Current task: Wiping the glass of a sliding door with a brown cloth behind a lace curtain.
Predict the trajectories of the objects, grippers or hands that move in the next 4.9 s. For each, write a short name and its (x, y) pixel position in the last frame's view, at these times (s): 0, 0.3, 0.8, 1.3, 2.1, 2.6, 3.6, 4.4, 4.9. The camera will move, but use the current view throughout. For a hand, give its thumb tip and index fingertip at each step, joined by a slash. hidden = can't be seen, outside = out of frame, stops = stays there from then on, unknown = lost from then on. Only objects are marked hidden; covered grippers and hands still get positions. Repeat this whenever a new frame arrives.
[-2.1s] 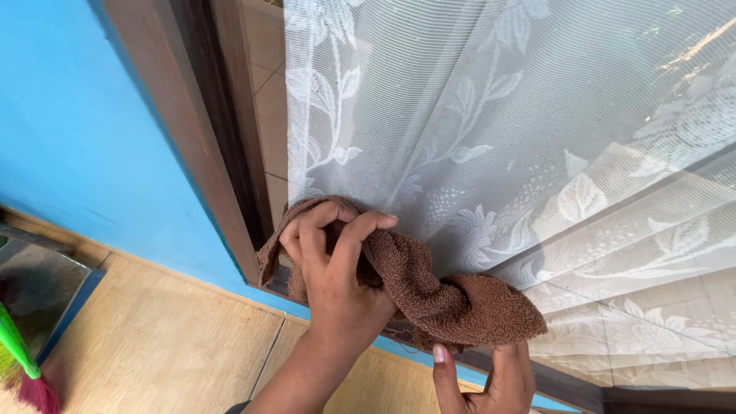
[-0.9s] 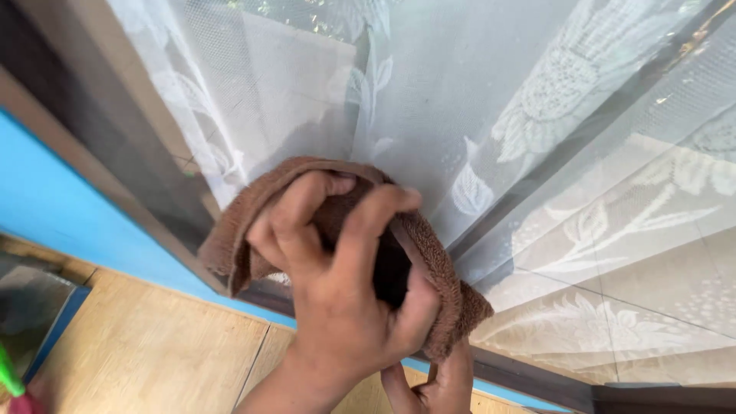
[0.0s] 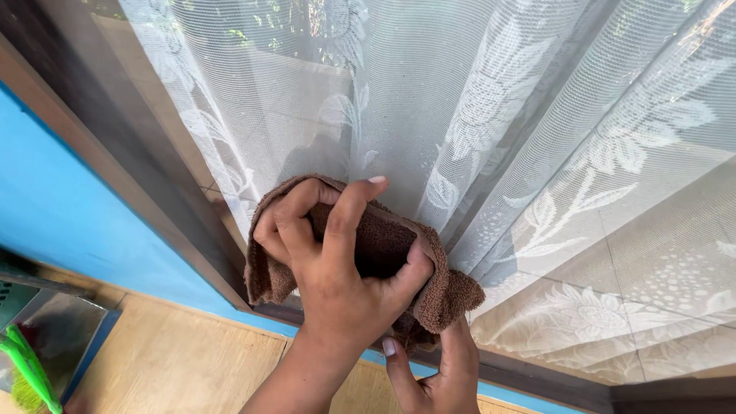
brown cloth: (374, 251) (372, 249) (373, 249) (374, 252) (388, 257) (396, 267) (425, 287) (442, 282) (417, 277)
white lace curtain: (449, 149) (450, 150) (449, 150) (452, 151) (455, 152) (456, 158) (451, 161) (463, 154) (461, 160)
left hand: (417, 234)/(377, 185) (415, 236)/(370, 180) (418, 237)/(372, 177) (418, 237)/(390, 198) (396, 271)/(402, 251) (394, 254)/(401, 248) (425, 305)/(428, 274) (440, 330)/(430, 254) (421, 283)/(442, 222)
right hand: (393, 342)/(421, 286) (392, 342)/(418, 289) (393, 343)/(418, 289) (395, 341)/(418, 291) (414, 335)/(439, 295) (421, 334)/(451, 291) (429, 331)/(462, 294) (445, 337)/(466, 300) (426, 337)/(451, 296)

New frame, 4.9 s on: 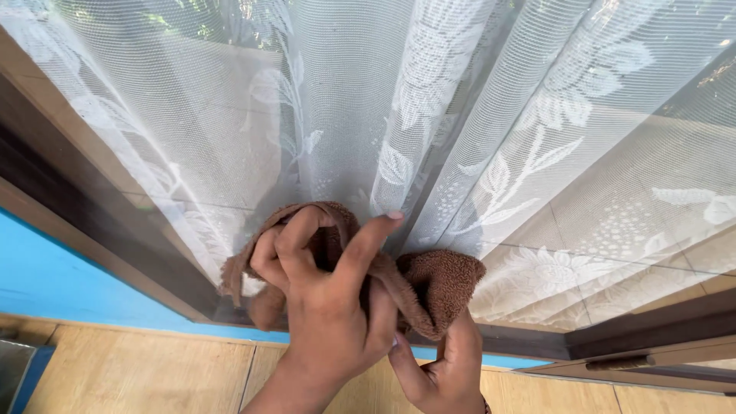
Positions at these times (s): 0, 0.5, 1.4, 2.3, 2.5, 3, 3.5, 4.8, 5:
brown cloth: (374, 274) (375, 267) (373, 268) (373, 271) (373, 269) (369, 269) (369, 271) (361, 286) (304, 277)
white lace curtain: (403, 144) (403, 141) (399, 138) (398, 140) (399, 140) (392, 140) (387, 146) (382, 157) (383, 161)
left hand: (377, 281)/(390, 215) (387, 267)/(392, 223) (387, 267)/(387, 224) (390, 268)/(391, 228) (389, 266)/(375, 218) (389, 260)/(377, 205) (394, 252)/(378, 197) (352, 294)/(337, 266) (272, 268)/(201, 236)
right hand: (392, 331)/(411, 284) (396, 336)/(413, 298) (398, 335)/(414, 287) (397, 335)/(411, 290) (397, 334)/(415, 287) (392, 333)/(408, 289) (391, 335)/(413, 291) (405, 304)/(403, 296) (383, 308)/(392, 280)

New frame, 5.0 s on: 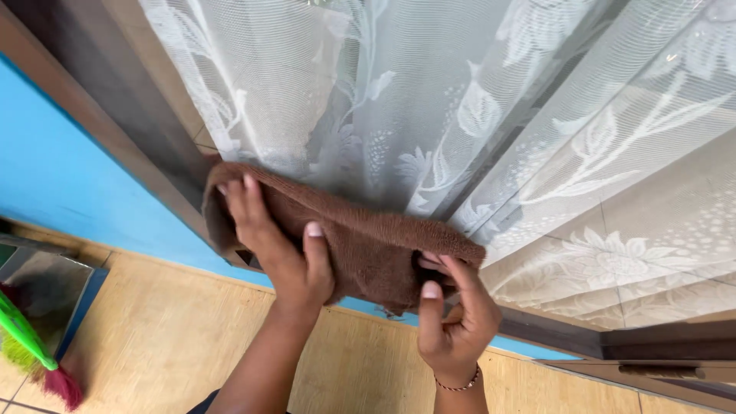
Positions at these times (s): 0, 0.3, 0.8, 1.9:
brown cloth: (351, 241) (381, 255) (382, 260) (386, 263)
left hand: (318, 228)/(252, 188) (415, 293)/(414, 245) (339, 236)/(336, 226) (358, 206)/(337, 206)
right hand: (430, 283)/(441, 255) (412, 290)/(418, 293) (447, 283)/(453, 278) (440, 281)/(445, 277)

